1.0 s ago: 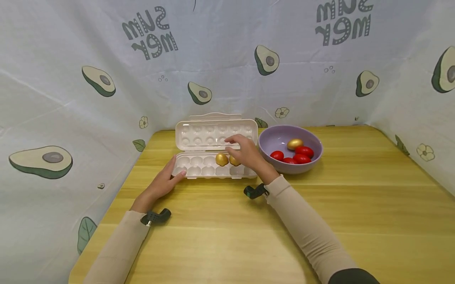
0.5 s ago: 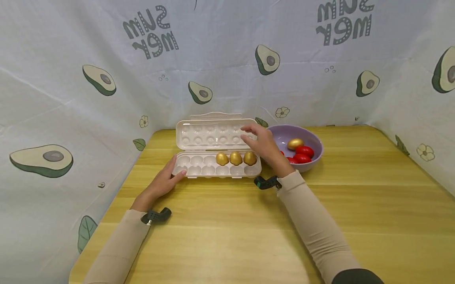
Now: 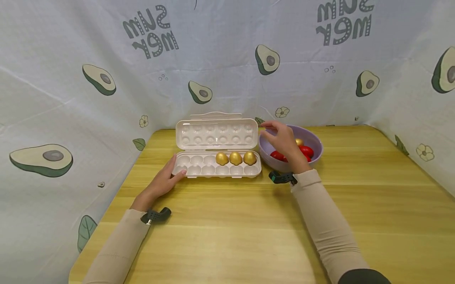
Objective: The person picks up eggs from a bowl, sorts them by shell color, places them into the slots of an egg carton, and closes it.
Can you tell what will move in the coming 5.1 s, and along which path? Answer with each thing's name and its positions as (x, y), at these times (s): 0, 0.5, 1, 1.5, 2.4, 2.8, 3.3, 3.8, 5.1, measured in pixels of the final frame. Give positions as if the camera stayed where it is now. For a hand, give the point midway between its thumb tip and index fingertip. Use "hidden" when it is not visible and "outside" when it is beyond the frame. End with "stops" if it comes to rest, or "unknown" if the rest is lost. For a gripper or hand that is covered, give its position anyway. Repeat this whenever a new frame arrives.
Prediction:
gold egg: (297, 144) (297, 144) (297, 144) (294, 144) (289, 145) (287, 145) (286, 148) (285, 148) (285, 141)
right hand: (271, 128) (289, 129) (297, 133) (294, 137) (293, 142) (291, 145) (290, 147) (289, 147) (290, 140)

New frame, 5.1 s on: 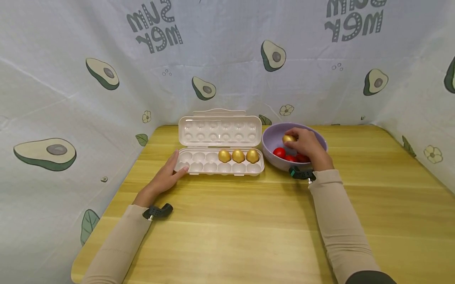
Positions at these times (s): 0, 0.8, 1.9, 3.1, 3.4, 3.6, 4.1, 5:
gold egg: (289, 140) (286, 135) (276, 127) (249, 128) (242, 129) (237, 130) (223, 138) (215, 146)
right hand: (294, 139) (292, 134) (283, 124) (258, 126) (250, 126) (245, 127) (230, 135) (221, 144)

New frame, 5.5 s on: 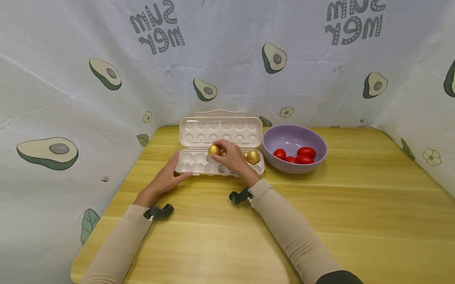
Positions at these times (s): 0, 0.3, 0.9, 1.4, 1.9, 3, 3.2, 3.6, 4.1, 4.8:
right hand: (219, 150) (220, 150) (219, 152) (220, 153) (221, 153) (232, 137) (235, 134) (253, 133) (279, 132) (302, 133)

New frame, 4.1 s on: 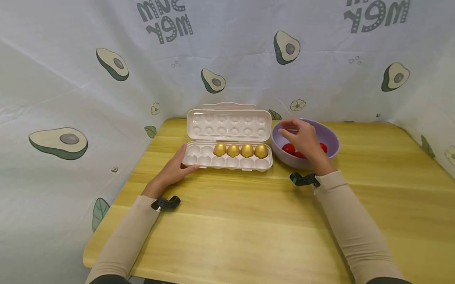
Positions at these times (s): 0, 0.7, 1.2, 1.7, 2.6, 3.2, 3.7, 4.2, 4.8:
red egg: (321, 148) (321, 148) (321, 148) (321, 148) (315, 148) (314, 147) (314, 147) (313, 146) (314, 142)
right hand: (289, 127) (315, 129) (320, 133) (323, 138) (322, 144) (321, 147) (322, 147) (321, 145) (321, 140)

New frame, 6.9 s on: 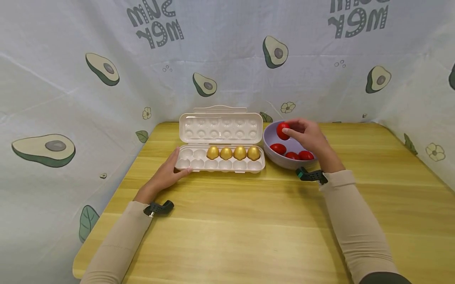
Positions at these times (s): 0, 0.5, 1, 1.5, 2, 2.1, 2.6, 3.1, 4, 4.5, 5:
red egg: (284, 131) (272, 134) (266, 139) (262, 144) (259, 151) (258, 153) (258, 158) (257, 159) (254, 163) stops
right hand: (293, 127) (282, 131) (275, 135) (270, 142) (267, 150) (266, 151) (265, 156) stops

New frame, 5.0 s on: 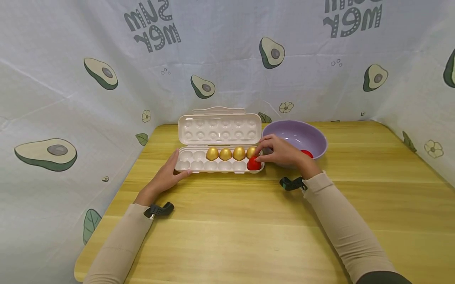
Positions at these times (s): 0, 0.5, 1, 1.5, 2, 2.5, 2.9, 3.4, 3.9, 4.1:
right hand: (265, 159) (265, 154) (274, 146) (282, 143) (284, 143) (285, 143) (284, 144) (284, 144) (284, 147) (284, 149)

